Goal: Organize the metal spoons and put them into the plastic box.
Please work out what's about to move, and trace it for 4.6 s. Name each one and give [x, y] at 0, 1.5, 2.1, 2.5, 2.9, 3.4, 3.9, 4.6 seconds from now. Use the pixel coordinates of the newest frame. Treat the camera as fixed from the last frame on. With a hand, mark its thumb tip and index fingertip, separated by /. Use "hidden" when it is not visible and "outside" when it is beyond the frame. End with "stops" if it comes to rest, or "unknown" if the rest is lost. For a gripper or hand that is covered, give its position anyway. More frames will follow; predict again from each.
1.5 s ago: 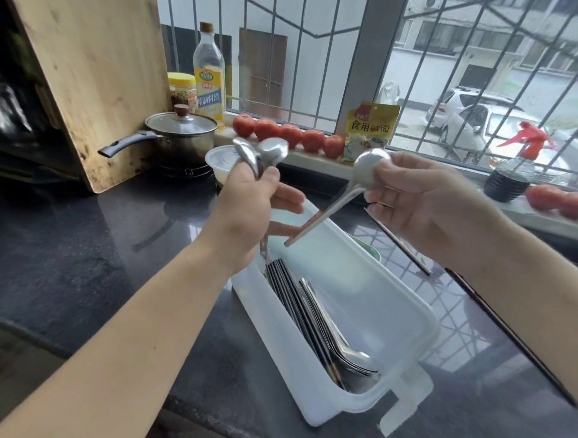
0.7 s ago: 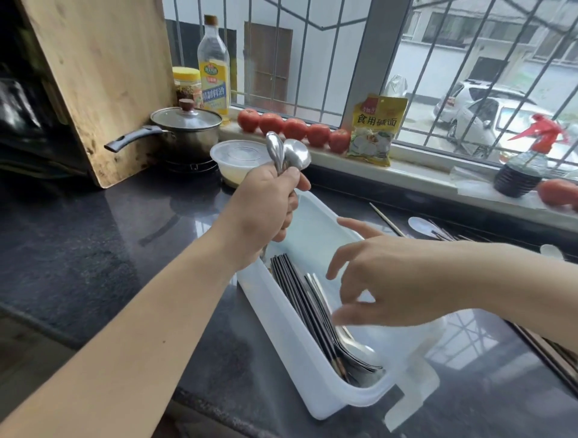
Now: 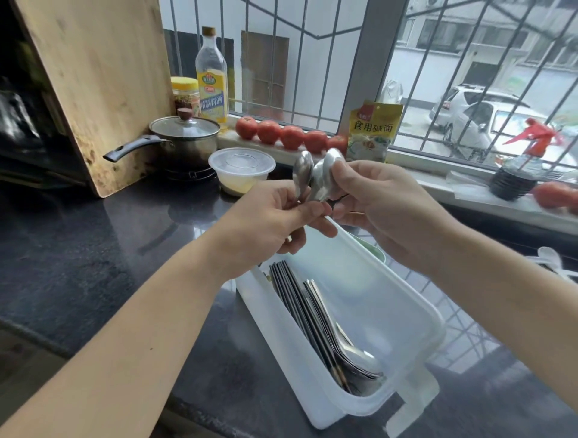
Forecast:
metal spoon: [325, 183] [343, 351] [345, 340] [345, 340] [345, 340] hidden hidden hidden
metal spoon: [312, 181] [292, 171] [334, 192] [334, 277] [343, 287] [342, 337] stops
metal spoon: [302, 176] [276, 166] [281, 171] [246, 163] [264, 162] [294, 164] [339, 235] [326, 335]
left hand: [318, 205]/[321, 213] [293, 183]/[309, 201] [303, 181]/[318, 203] [267, 158]/[273, 179] [284, 164]/[297, 194] [305, 164]/[297, 186] [342, 235]/[339, 250] [340, 297]/[327, 291]
right hand: [332, 164]/[323, 187] [336, 347]/[327, 341] [354, 169]/[343, 170] [346, 274]/[348, 280] [358, 302]/[369, 305] [359, 295]/[356, 309] [343, 237]/[341, 239] [397, 247]/[400, 266]

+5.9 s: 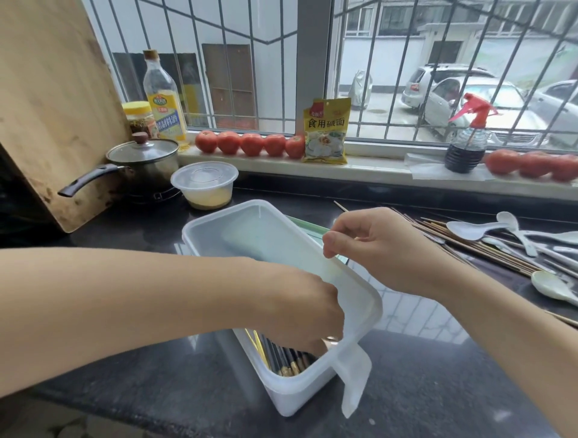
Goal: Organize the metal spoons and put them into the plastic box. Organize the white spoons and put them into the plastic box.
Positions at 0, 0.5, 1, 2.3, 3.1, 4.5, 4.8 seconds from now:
metal spoon: [331, 341] [303, 320] [304, 320] hidden hidden hidden hidden
cream ceramic spoon with hole: [555, 288] [555, 288] [555, 288] [555, 288] outside [490, 262] [497, 262]
left hand: [324, 326]/[304, 318] [256, 263]/[250, 268] [267, 273]/[259, 279] [458, 287]/[481, 281] [463, 289]/[485, 284] [453, 266]/[462, 263] [461, 273]/[465, 265]
right hand: [325, 234]/[326, 253] [320, 232]/[321, 251] [321, 231]/[322, 249] [577, 308]/outside [568, 342]/[566, 341] outside outside

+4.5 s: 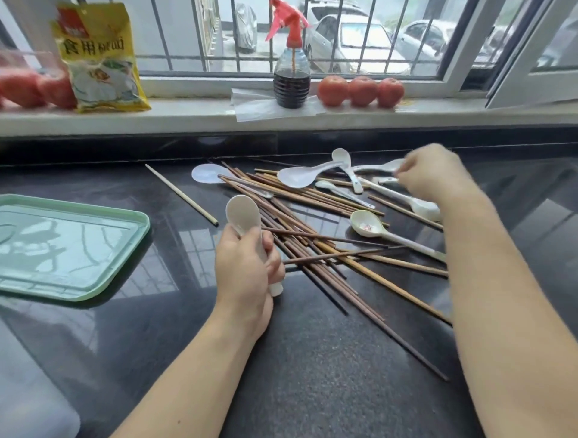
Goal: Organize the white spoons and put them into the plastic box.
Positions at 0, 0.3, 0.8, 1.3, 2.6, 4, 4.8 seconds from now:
cream ceramic spoon with hole: [250, 230] [259, 228] [270, 239] [283, 246] [273, 244] [261, 243] [201, 247]
white ceramic spoon: [384, 181] [416, 184] [416, 185] [297, 205] [278, 240] [272, 240] [218, 240]
white ceramic spoon: [381, 167] [381, 167] [381, 167] hidden [340, 171] [272, 235] [218, 237]
white ceramic spoon: [347, 167] [347, 167] [347, 167] hidden hidden [355, 168] [208, 210]
left hand: [256, 231]/[261, 227] [268, 237]/[266, 228] [272, 236]/[282, 226] [266, 211]/[300, 221] [271, 214]/[292, 225] [282, 230]/[282, 225] [181, 213]/[214, 218]
right hand: [400, 173]/[394, 176] [444, 189]/[451, 189] [453, 192]/[464, 193] [297, 163]/[288, 170] [331, 143]/[328, 143] [364, 181]/[374, 186] [228, 220]/[251, 235]

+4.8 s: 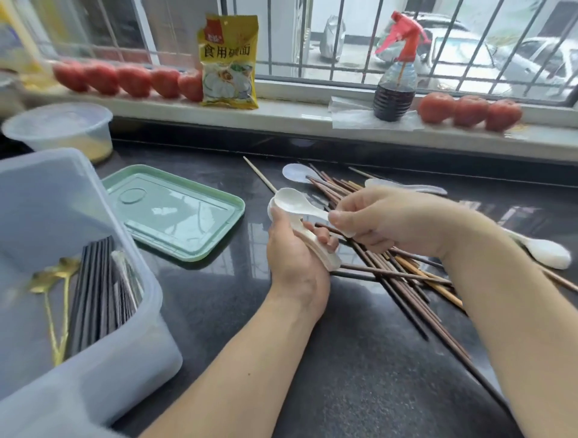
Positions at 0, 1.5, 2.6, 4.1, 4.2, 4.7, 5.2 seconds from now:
cream ceramic spoon with hole: [305, 238] [323, 240] [301, 187] outside outside [56, 264] hidden
white ceramic spoon: [305, 235] [322, 237] [305, 184] outside outside outside outside
white ceramic spoon: [304, 232] [320, 234] [308, 180] outside outside outside outside
white ceramic spoon: [303, 206] [318, 228] [311, 176] outside outside outside outside
small white spoon: hidden [426, 173] [320, 187] hidden outside outside outside
left hand: [280, 204]/[306, 214] [337, 230]/[328, 222] [338, 185]/[328, 169] outside outside outside outside
right hand: [326, 218]/[347, 236] [438, 185]/[432, 196] [347, 254]/[339, 224] outside outside [58, 247]/[60, 262] [52, 273]/[60, 267]

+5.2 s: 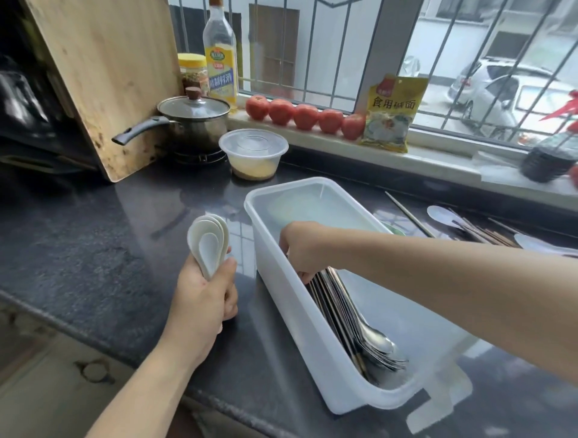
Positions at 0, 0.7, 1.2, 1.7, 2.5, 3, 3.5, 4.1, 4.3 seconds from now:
white ceramic spoon: [215, 238] [231, 240] [265, 148] [295, 258] hidden hidden hidden hidden hidden
white ceramic spoon: [210, 242] [205, 243] [182, 241] [208, 239] [212, 240] [219, 247] [217, 243] [236, 231] [317, 120]
white ceramic spoon: [205, 244] [199, 250] [178, 245] [202, 241] [205, 240] [211, 247] [211, 245] [179, 240] [181, 236]
small white spoon: [210, 253] [203, 259] [185, 253] [207, 255] [209, 256] [219, 269] [219, 268] [188, 260] [189, 256]
left hand: [228, 258]/[228, 254] [228, 251]/[229, 264] [206, 250]/[206, 270] [225, 251]/[213, 264] [225, 248]/[230, 232] [239, 260]/[237, 243] [240, 258]/[242, 241] [201, 246]/[215, 234] [204, 244]/[213, 254]
right hand: [291, 268]/[288, 264] [230, 185]/[222, 184] [289, 109]/[271, 113] [288, 248]/[291, 253] [281, 204]/[298, 217] [211, 240]/[197, 227] [220, 238]/[210, 230] [253, 191]/[225, 190] [340, 68]/[327, 66]

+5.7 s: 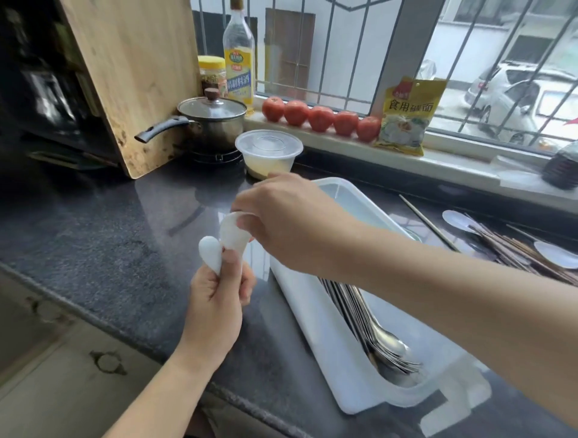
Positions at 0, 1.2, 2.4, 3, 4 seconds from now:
small white spoon: [212, 255] [232, 227] hidden hidden hidden
left hand: [231, 244]/[242, 287] [229, 229]/[237, 241] [245, 259]/[249, 276] outside outside
right hand: [240, 215]/[248, 223] [299, 196]/[315, 209] [304, 249]/[300, 244] [538, 256]/[561, 267] outside

